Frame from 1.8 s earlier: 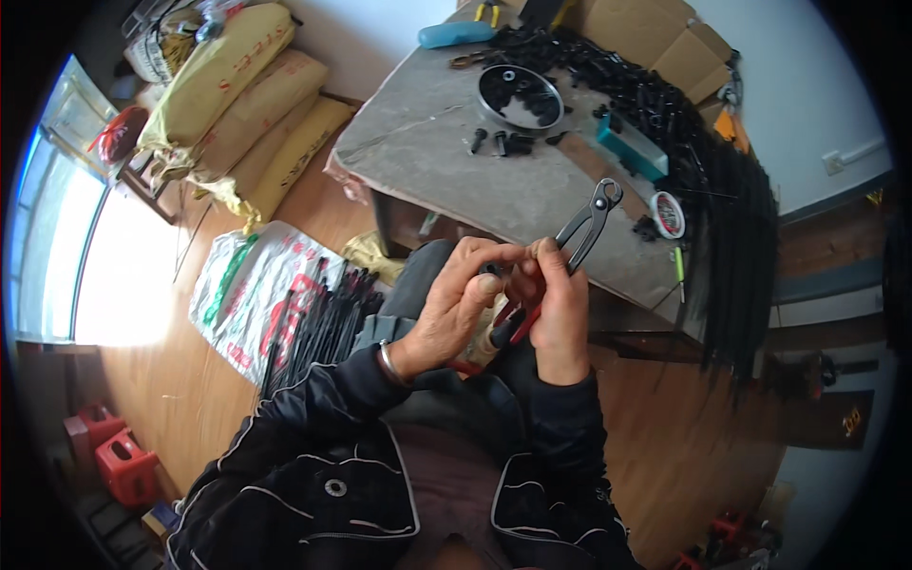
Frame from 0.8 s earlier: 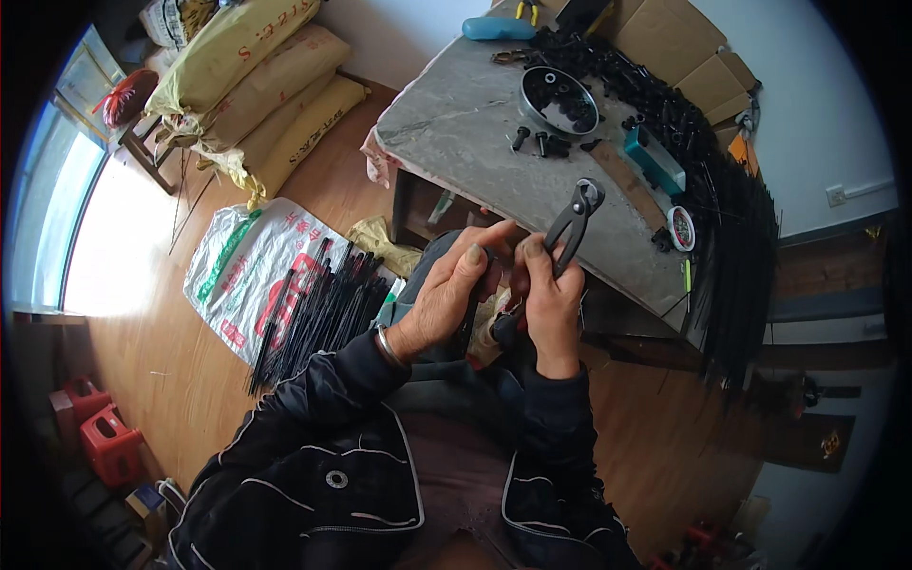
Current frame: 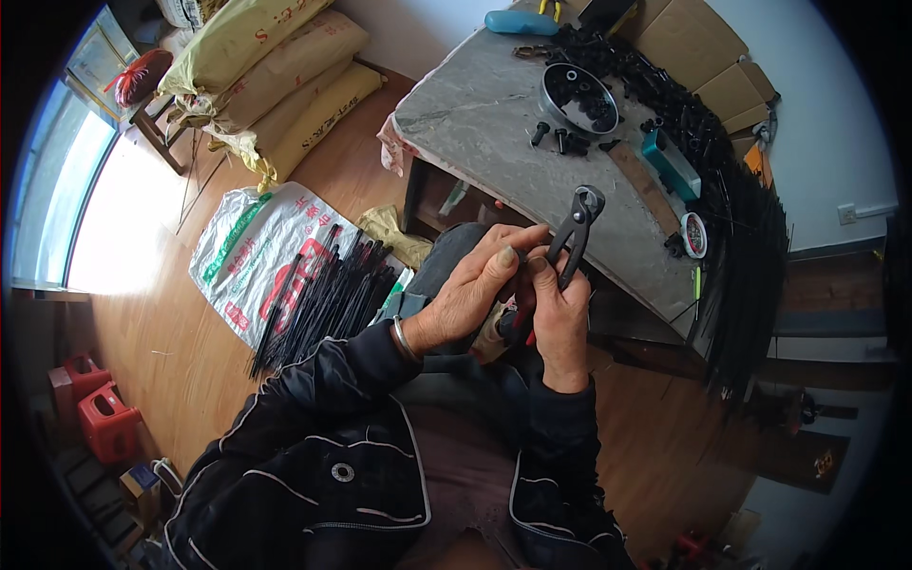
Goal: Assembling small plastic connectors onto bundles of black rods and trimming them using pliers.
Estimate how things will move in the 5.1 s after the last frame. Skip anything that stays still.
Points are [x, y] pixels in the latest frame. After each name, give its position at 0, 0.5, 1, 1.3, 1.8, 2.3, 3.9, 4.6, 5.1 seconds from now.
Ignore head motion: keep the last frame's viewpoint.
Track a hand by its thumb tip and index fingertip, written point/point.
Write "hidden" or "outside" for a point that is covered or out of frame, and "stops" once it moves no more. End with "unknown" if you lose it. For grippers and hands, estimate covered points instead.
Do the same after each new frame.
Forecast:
red-handled end-cutting pliers: [561, 259] [562, 261] [520, 290] [523, 280] [552, 363] [573, 379] [636, 244] [629, 240] [629, 240]
black rod bundle with plastic connector: [507, 288] [511, 291] [493, 273] [482, 266] [517, 301] [538, 315] hidden hidden hidden
left hand: [513, 252]/[543, 232] [514, 257]/[543, 235] [487, 225]/[521, 249] [472, 212]/[504, 255] [527, 238]/[537, 296] [549, 259]/[552, 310] unknown
right hand: [539, 253]/[528, 261] [539, 255]/[524, 265] [493, 286]/[495, 267] [500, 285]/[491, 271] [535, 372]/[516, 360] [551, 381]/[541, 379] [577, 228]/[604, 223] [736, 263]/[756, 266] [744, 257]/[749, 266]

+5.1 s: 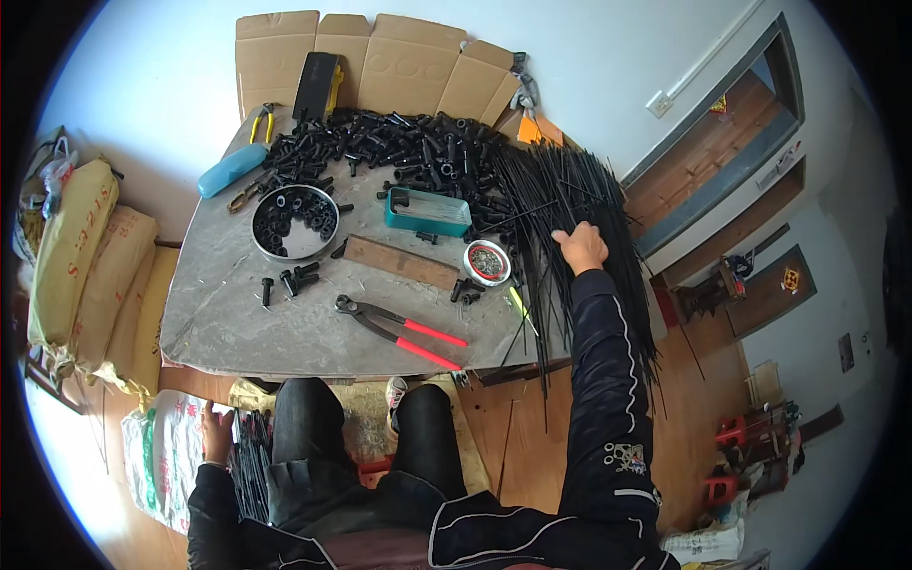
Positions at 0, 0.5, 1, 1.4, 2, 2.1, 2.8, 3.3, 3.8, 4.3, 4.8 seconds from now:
bundle of hinged black rods: hidden [606, 198] [636, 204] [632, 149] [297, 234] [297, 211] [318, 169] [361, 206] [413, 221] [415, 223] [428, 226]
left hand: [228, 416]/[209, 400] [229, 419]/[217, 410] [240, 415]/[236, 411] [266, 416]/[276, 408] [274, 57]/[312, 118] outside/[284, 29] [358, 140]/[369, 162] [360, 118]/[386, 141] [413, 140]/[431, 161] [413, 140]/[430, 166] [442, 165]/[446, 176]
right hand: [567, 233]/[578, 235] [609, 211]/[617, 216] [638, 209]/[646, 215] [654, 169]/[653, 184] [363, 357]/[375, 352] [355, 344]/[363, 348] [319, 282]/[327, 288] [378, 313]/[349, 303] [428, 313]/[411, 317] [432, 337]/[403, 323] [443, 322]/[429, 310]

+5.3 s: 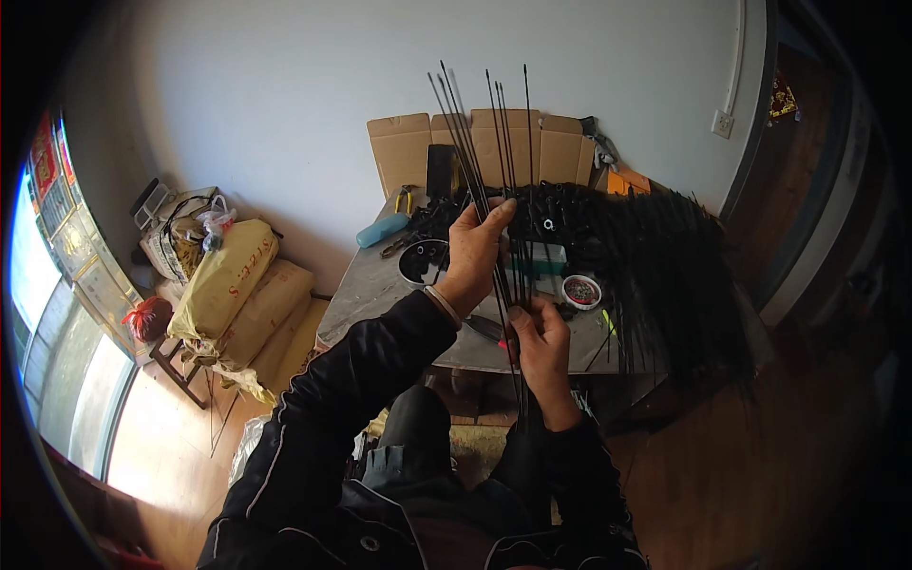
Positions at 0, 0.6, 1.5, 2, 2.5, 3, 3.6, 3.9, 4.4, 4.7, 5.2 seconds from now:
bundle of hinged black rods: [506, 245] [507, 263] [505, 249] [511, 241] [502, 217] [467, 232] [488, 246] [473, 269] [493, 315] [493, 306] [488, 313]
single hinged black rod: hidden hidden hidden [534, 261] [685, 170] hidden hidden hidden hidden hidden hidden
left hand: [502, 199]/[508, 209] [506, 216]/[516, 225] [510, 214]/[515, 212] [519, 210]/[526, 209] [514, 206]/[521, 200] [480, 214]/[496, 212] [497, 239]/[519, 237] [476, 284]/[499, 281] [489, 370]/[501, 368] [489, 354]/[471, 317] [467, 338]/[488, 280]
right hand: [515, 308]/[514, 308] [519, 305]/[511, 302] [535, 301]/[533, 306] [540, 296]/[541, 300] [686, 201]/[690, 198] [537, 316]/[542, 301] [530, 305]/[532, 275] [497, 270]/[495, 247] [505, 269]/[487, 256] [494, 277]/[478, 280] [474, 318]/[465, 324]

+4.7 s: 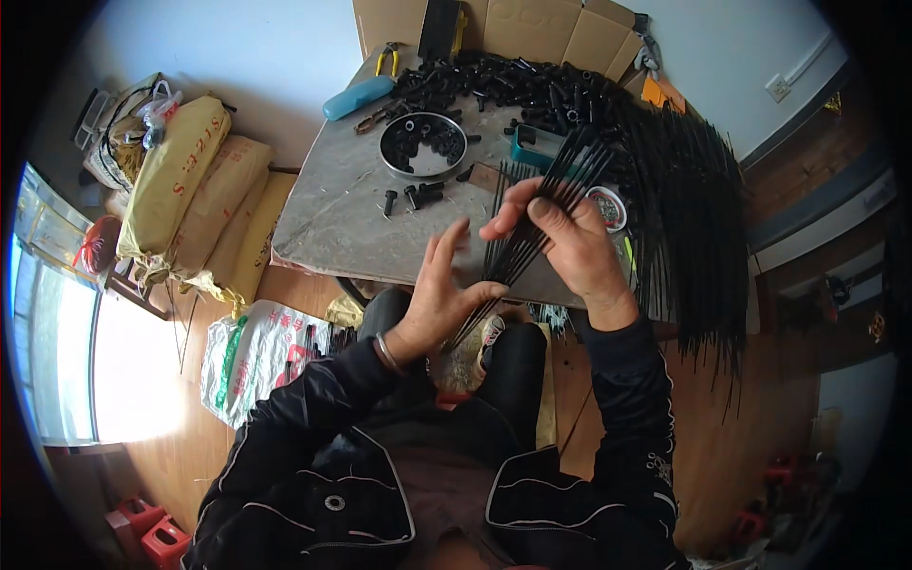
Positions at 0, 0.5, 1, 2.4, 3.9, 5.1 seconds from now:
thin silver wire: hidden hidden [545, 141] [569, 202] [563, 212] hidden
left hand: [499, 284]/[475, 226] [490, 287]/[515, 192] [545, 236]/[545, 222] [548, 233]/[561, 221] [528, 268]/[546, 215] [507, 314]/[514, 237]
right hand: [533, 199]/[507, 197] [499, 255]/[481, 257] [549, 155]/[543, 151] [592, 232]/[587, 212] [530, 225]/[573, 207] [574, 155]/[573, 157]

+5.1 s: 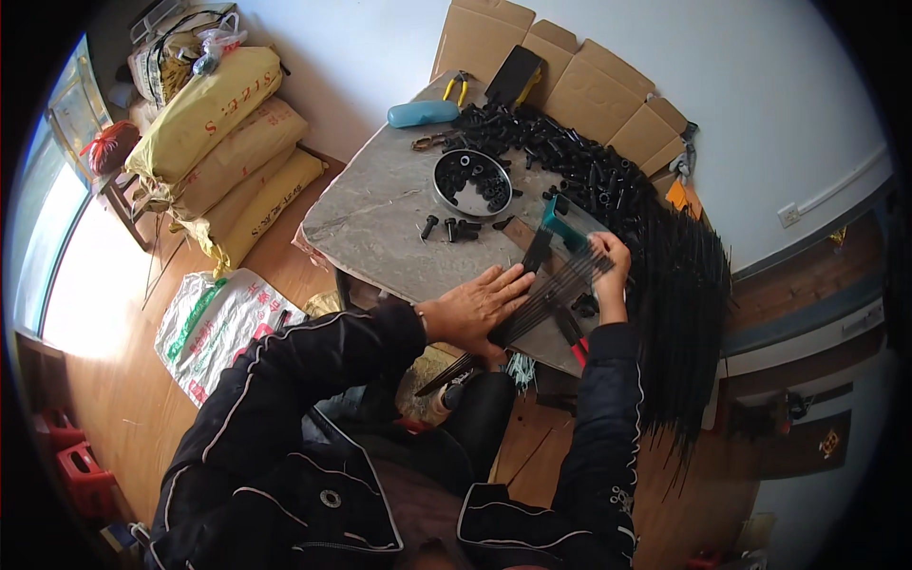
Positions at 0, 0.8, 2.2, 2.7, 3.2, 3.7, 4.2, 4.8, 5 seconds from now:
right hand: [595, 233]/[593, 234] [544, 224]/[545, 225] [543, 226]/[551, 235] [544, 226]/[554, 238] [546, 227]/[554, 233] [548, 228]/[558, 235] [543, 227]/[556, 233] [565, 221]/[575, 226] [592, 223]/[598, 229]

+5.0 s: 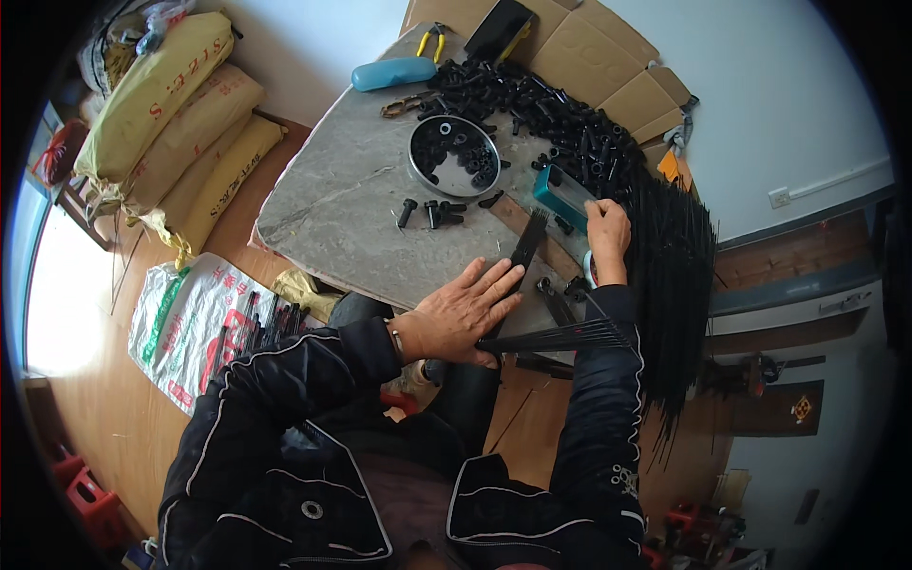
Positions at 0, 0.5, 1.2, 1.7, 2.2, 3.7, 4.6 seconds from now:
thin silver wire: [627, 346] [588, 354] [512, 358] [494, 347] [492, 343] [522, 347] [519, 367]
thin silver wire: hidden hidden [552, 240] [544, 231] [540, 228] [566, 186] [541, 229]
left hand: [491, 363]/[521, 295] [479, 366]/[512, 296] [472, 365]/[512, 296] [477, 364]/[510, 298] [476, 363]/[513, 298] [476, 370]/[513, 302] [464, 379]/[512, 313]
right hand: [588, 201]/[593, 206] [567, 194]/[570, 195] [574, 249]/[568, 242] [567, 245]/[562, 239] [566, 245]/[560, 240] [573, 200]/[574, 198] [558, 239]/[552, 233]

